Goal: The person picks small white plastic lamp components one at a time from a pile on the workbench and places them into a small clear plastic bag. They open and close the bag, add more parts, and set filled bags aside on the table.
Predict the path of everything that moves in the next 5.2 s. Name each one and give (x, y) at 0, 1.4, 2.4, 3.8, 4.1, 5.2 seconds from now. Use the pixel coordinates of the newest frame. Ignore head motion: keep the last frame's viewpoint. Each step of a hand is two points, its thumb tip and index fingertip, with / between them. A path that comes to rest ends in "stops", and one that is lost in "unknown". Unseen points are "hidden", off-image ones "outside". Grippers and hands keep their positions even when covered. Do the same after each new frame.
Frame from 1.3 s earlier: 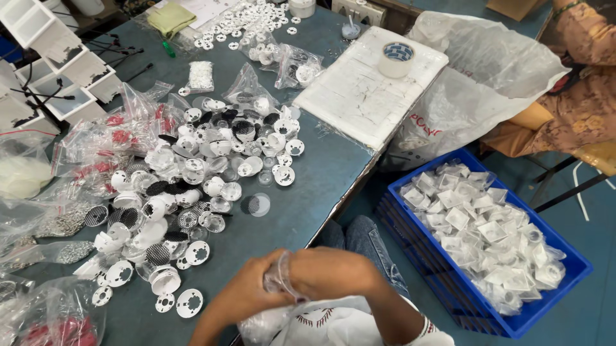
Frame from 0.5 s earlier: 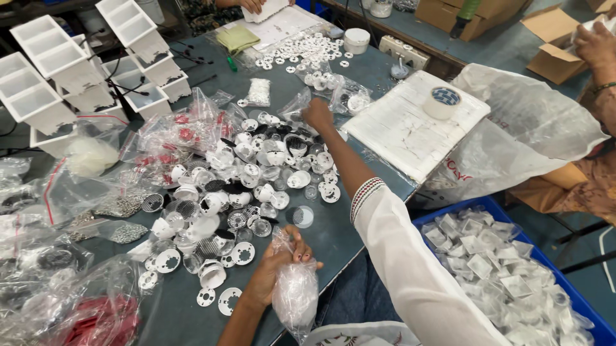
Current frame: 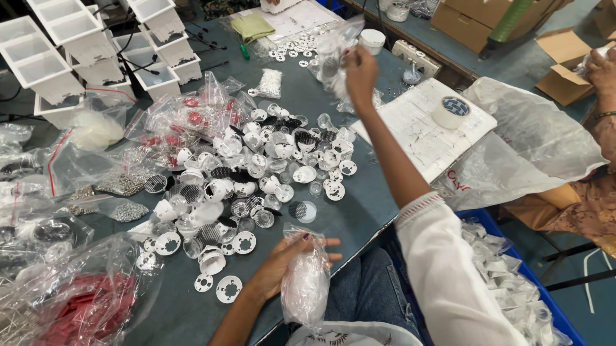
clear bag of pinkish-white pieces: (305, 284) (337, 306) (358, 317) (366, 315) (367, 309) (354, 312)
clear zip bag of round white and black lamp parts: (337, 63) (358, 258) (357, 259) (355, 255) (355, 259) (352, 268)
left hand: (307, 239)/(320, 241) (356, 260)/(352, 252) (371, 267)/(372, 265) (377, 265)/(369, 268) (367, 263)/(361, 253) (366, 260)/(350, 247)
right hand: (349, 46)/(343, 50) (400, 254)/(398, 256) (397, 271)/(390, 271) (393, 260)/(385, 265) (397, 266)/(398, 276) (408, 256)/(421, 260)

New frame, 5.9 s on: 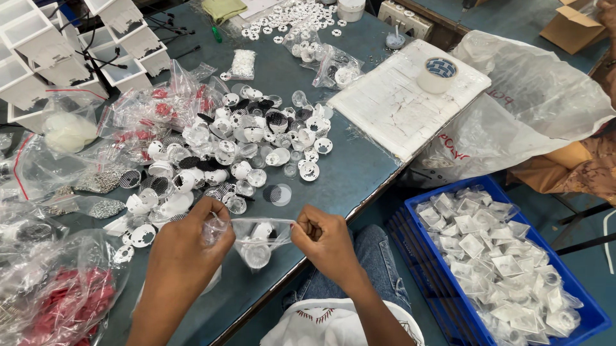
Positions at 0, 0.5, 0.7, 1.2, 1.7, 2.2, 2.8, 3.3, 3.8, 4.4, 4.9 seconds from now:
clear bag of pinkish-white pieces: (211, 279) (218, 276) (223, 281) (201, 246) (175, 249) (174, 245) (182, 249) (182, 253) (189, 254) (189, 250) (190, 249)
clear zip bag of round white and black lamp parts: (259, 240) (257, 241) (266, 241) (247, 207) (245, 170) (241, 179) (239, 178) stops
left hand: (230, 228)/(222, 219) (235, 223)/(224, 220) (239, 224)/(225, 224) (195, 198)/(192, 189) (174, 199)/(182, 184) (188, 197)/(202, 175) (195, 204)/(216, 189) (192, 207)/(213, 190) (203, 207)/(218, 201) (196, 200)/(207, 201) (195, 200)/(205, 201)
right hand: (292, 227)/(306, 236) (295, 206)/(291, 222) (289, 207)/(273, 211) (287, 202)/(265, 204) (287, 161)/(275, 161) (282, 162)/(269, 164) (275, 161)/(264, 160) (274, 166)/(264, 165) (273, 169)/(264, 164) (271, 176)/(260, 163) (274, 183)/(265, 164)

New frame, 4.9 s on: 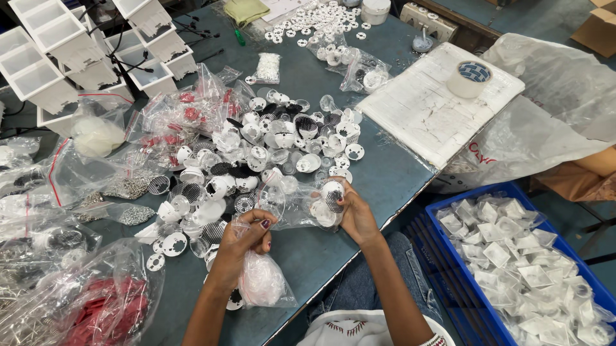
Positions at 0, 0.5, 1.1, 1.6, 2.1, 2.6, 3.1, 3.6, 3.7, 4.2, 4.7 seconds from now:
clear zip bag of round white and black lamp parts: (302, 202) (302, 202) (300, 203) (301, 203) (299, 202) (302, 206) (301, 212) (300, 215) stops
left hand: (264, 224)/(273, 223) (264, 223)/(274, 223) (265, 224)/(274, 226) (266, 223)/(275, 224) (260, 222)/(268, 223) (262, 218)/(259, 227) (267, 224)/(269, 222) (260, 228)/(258, 231) stops
right hand: (340, 202)/(328, 180) (341, 202)/(328, 179) (335, 201)/(327, 180) (338, 205)/(325, 181) (335, 204)/(326, 180) (338, 201)/(331, 180) (334, 203)/(325, 184) (333, 196)/(324, 188) (334, 194)/(325, 187) (337, 191)/(325, 189) (332, 191)/(321, 191)

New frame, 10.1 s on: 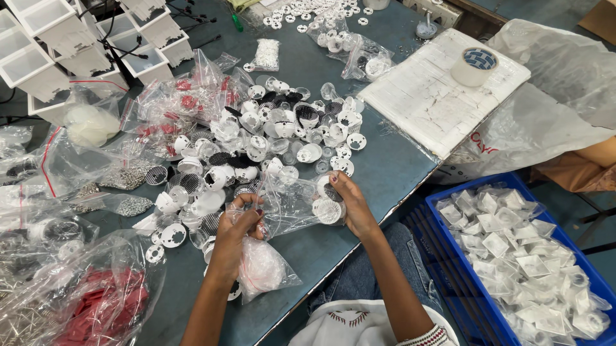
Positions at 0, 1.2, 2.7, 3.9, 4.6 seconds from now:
left hand: (258, 212)/(261, 203) (266, 220)/(280, 215) (270, 227)/(274, 218) (273, 232)/(278, 225) (269, 227)/(271, 221)

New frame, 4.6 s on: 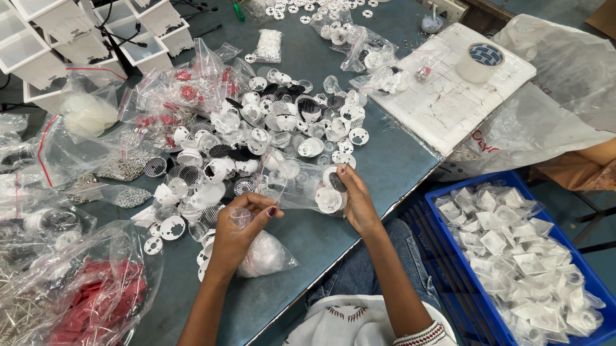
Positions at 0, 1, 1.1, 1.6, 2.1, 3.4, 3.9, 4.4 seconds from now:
clear bag of pinkish-white pieces: (263, 253) (261, 255) (261, 255) (262, 256) (260, 258) (273, 261) (250, 270) (240, 271)
clear zip bag of round white and black lamp parts: (302, 185) (300, 187) (300, 186) (300, 187) (298, 188) (311, 187) (298, 126) (268, 95)
left hand: (271, 212)/(273, 206) (273, 216)/(271, 212) (273, 217)/(271, 213) (275, 218)/(271, 214) (272, 220)/(271, 214) (279, 217)/(279, 213) (268, 220)/(272, 213) (257, 219)/(264, 212)
right hand: (342, 170)/(329, 167) (341, 170)/(328, 167) (340, 171)/(328, 167) (339, 171)/(326, 168) (337, 171)/(325, 170) (351, 172)/(333, 171) (337, 104)/(322, 108) (297, 71)/(293, 78)

